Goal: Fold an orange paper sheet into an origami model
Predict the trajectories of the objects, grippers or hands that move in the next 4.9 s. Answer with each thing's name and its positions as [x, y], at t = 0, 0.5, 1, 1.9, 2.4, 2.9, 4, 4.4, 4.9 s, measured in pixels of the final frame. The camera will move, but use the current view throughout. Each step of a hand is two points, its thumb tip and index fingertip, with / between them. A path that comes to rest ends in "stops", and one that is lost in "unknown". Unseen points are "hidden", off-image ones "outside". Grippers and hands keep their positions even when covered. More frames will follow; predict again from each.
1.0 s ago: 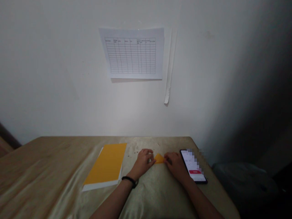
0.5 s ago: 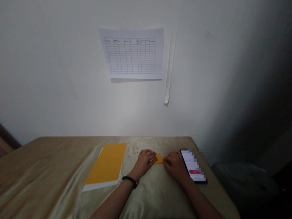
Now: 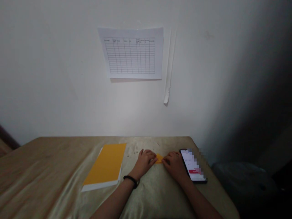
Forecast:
right hand: [164, 159]/[164, 162] [164, 159]/[162, 160] [164, 161]/[162, 159] [164, 160]/[162, 158] [164, 161]/[162, 158] [166, 159]/[164, 159] [164, 159]/[162, 158] [164, 157]/[162, 156] [165, 155]/[162, 153]

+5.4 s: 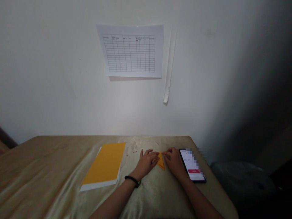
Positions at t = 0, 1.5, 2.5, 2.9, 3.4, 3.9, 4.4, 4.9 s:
left hand: [158, 160]/[160, 159] [159, 165]/[159, 159] [160, 166]/[160, 160] [160, 166]/[160, 159] [158, 167]/[160, 158] [152, 159]/[156, 157] [157, 163]/[158, 163] [159, 165]/[160, 157]
right hand: [165, 155]/[162, 154] [164, 163]/[163, 163] [166, 165]/[164, 166] [166, 167]/[165, 168] [167, 161]/[160, 153] [163, 162]/[165, 160] [165, 160]/[162, 157] [165, 159]/[164, 159]

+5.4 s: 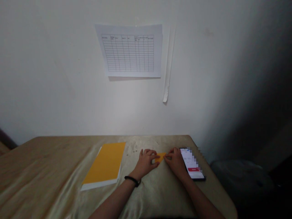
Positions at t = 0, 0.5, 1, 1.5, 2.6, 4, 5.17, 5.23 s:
left hand: [159, 164]/[160, 158] [159, 163]/[160, 158] [159, 164]/[160, 158] [159, 164]/[160, 157] [160, 166]/[160, 157] [151, 161]/[156, 156] [158, 159]/[158, 155] [158, 159]/[158, 155]
right hand: [166, 157]/[165, 157] [167, 153]/[166, 154] [164, 157]/[162, 158] [163, 164]/[162, 165] [165, 156]/[164, 156] [165, 159]/[162, 156] [160, 158]/[160, 155] [160, 159]/[159, 156]

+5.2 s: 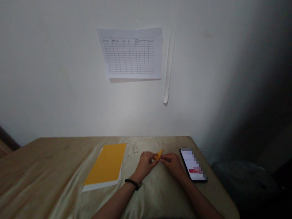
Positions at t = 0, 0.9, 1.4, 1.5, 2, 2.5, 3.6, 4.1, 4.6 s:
small folded orange origami paper: [160, 155] [160, 159] [160, 159] [160, 159] [160, 162] stops
left hand: [159, 160]/[159, 157] [160, 163]/[161, 156] [158, 161]/[160, 154] [157, 161]/[159, 155] [155, 161]/[157, 160] [152, 164]/[156, 163] [156, 164]/[157, 161] [159, 168]/[156, 162] [159, 167]/[160, 159]

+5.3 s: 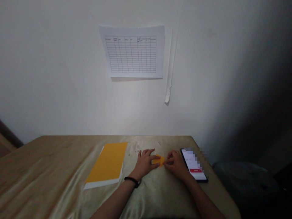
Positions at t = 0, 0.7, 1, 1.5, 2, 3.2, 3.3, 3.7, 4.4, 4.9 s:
left hand: [160, 166]/[161, 158] [160, 166]/[161, 158] [158, 164]/[160, 158] [158, 165]/[160, 158] [158, 165]/[160, 157] [157, 163]/[155, 154] [156, 162]/[155, 155] stops
right hand: [165, 164]/[165, 165] [166, 161]/[165, 161] [164, 166]/[162, 166] [162, 165]/[161, 166] [161, 161]/[160, 162] [163, 161]/[160, 158] [164, 160]/[161, 156] [165, 161]/[164, 161] [163, 165]/[162, 167] [166, 160]/[167, 163]

